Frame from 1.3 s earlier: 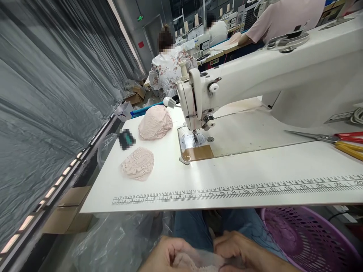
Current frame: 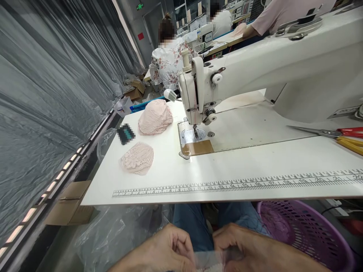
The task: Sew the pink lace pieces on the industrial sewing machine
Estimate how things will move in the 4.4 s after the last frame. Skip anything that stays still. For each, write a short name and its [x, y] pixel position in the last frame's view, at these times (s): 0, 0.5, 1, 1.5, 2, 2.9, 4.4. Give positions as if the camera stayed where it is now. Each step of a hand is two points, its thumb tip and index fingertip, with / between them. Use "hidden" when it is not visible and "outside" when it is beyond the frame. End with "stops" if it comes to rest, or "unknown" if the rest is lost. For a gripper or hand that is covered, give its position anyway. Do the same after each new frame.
left hand: outside/[194, 267] outside outside outside outside/[207, 270] outside/[209, 266] outside/[210, 264]

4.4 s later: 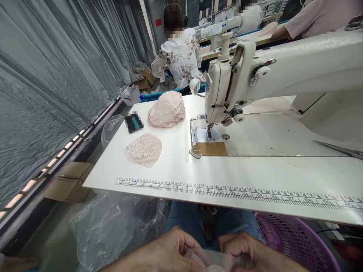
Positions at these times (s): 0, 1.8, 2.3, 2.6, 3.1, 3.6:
pink lace piece with sheer mesh: [212, 263] [211, 266] [212, 269] [211, 268] outside outside
left hand: outside/[210, 267] outside/[205, 265] outside/[206, 255] outside/[209, 260] outside outside

